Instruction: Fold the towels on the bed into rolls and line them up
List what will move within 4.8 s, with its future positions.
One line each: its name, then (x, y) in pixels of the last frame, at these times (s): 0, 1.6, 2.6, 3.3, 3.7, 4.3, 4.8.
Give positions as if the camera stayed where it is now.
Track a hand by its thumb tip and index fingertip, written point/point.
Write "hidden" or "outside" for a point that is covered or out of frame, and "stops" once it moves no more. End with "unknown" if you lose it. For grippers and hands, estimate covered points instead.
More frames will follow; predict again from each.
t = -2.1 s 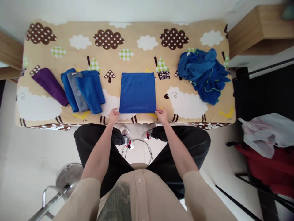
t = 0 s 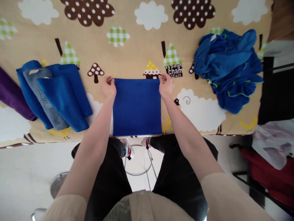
plain blue towel: (137, 107) (136, 119) (138, 113) (138, 111) (138, 110) (138, 113) (139, 117)
right hand: (160, 75)/(160, 73) (158, 138)/(156, 133) (159, 134)/(158, 132) (160, 129)/(160, 127) (160, 129)/(160, 128) (156, 138)/(151, 129) (161, 136)/(157, 129)

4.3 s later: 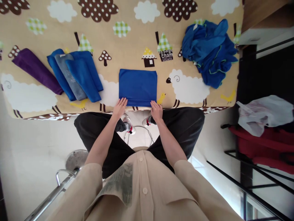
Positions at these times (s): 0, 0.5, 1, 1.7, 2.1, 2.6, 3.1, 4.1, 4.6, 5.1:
left hand: (125, 106)/(129, 99) (121, 109)/(126, 105) (118, 102)/(119, 104) (119, 102)/(120, 101) (128, 106)/(131, 99) (124, 106)/(129, 101) (121, 102)/(121, 99) (126, 100)/(129, 94) (121, 96)/(121, 91) (116, 94)/(119, 95)
right hand: (153, 108)/(149, 102) (156, 107)/(154, 102) (158, 102)/(158, 103) (159, 101)/(158, 102) (151, 105)/(148, 99) (156, 104)/(151, 100) (157, 99)/(157, 99) (155, 98)/(151, 93) (155, 92)/(156, 90) (152, 85)/(153, 78)

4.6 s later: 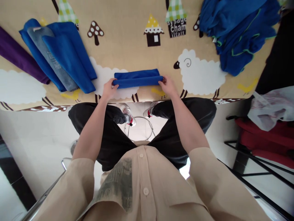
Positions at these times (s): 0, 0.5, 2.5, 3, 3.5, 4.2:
plain blue towel: (137, 79) (136, 78) (84, 45) stops
blue towel with green trim: (242, 48) (242, 48) (242, 48) (242, 48) (240, 39) (172, 81)
left hand: (117, 86)/(117, 80) (112, 83)/(115, 85) (100, 64)/(94, 48) (115, 78)/(117, 77) unknown
right hand: (158, 81)/(159, 78) (155, 73)/(157, 63) (132, 68)/(134, 58) (218, 66)/(227, 56) (232, 56)/(236, 50) (147, 100)/(150, 102)

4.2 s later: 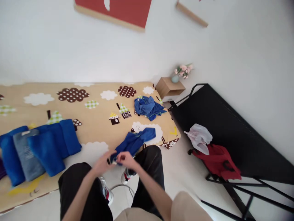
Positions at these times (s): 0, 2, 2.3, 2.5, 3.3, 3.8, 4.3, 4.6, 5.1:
blue towel with green trim: (132, 143) outside outside outside (129, 154) (126, 125) (124, 136) (123, 137) (122, 140)
right hand: (117, 163)/(120, 163) outside/(162, 214) (182, 157)/(178, 149) (202, 136)/(197, 131) (169, 120)/(169, 121) (170, 122)/(168, 121) (157, 144)/(155, 146) (157, 145)/(155, 146) (156, 144)/(154, 144)

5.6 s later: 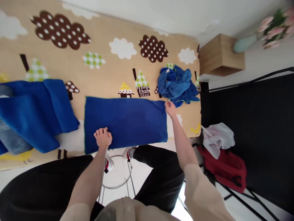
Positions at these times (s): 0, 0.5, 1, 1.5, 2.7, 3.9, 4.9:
left hand: (107, 133)/(106, 130) (108, 134)/(107, 131) (108, 134)/(107, 131) (109, 134)/(107, 131) (111, 133)/(109, 130) (136, 131)/(138, 125) (137, 123)/(138, 116)
right hand: (164, 105)/(164, 104) (161, 106)/(164, 101) (149, 108)/(152, 102) (129, 122)/(131, 114) (166, 130)/(171, 127) (136, 127)/(138, 121) (135, 127)/(138, 120)

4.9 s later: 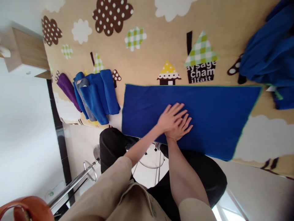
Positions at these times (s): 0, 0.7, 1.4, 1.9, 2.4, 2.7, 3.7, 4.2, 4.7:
blue towel with green trim: (181, 117) (181, 117) (181, 117) (181, 117) (181, 117) (181, 117) (168, 120) (165, 141) hidden
left hand: (176, 117)/(181, 108) (128, 84)/(129, 83) (142, 106)/(140, 97) (142, 116)/(141, 106) (144, 117)/(142, 106) (143, 118)/(142, 107) (183, 82)/(178, 84) (189, 69)/(185, 75) unknown
right hand: (173, 121)/(179, 112) (172, 122)/(179, 113) (172, 121)/(179, 113) (188, 127)/(196, 119) (175, 149)/(176, 149) (167, 142)/(168, 144) (164, 142)/(166, 146) (165, 158)/(166, 166) unknown

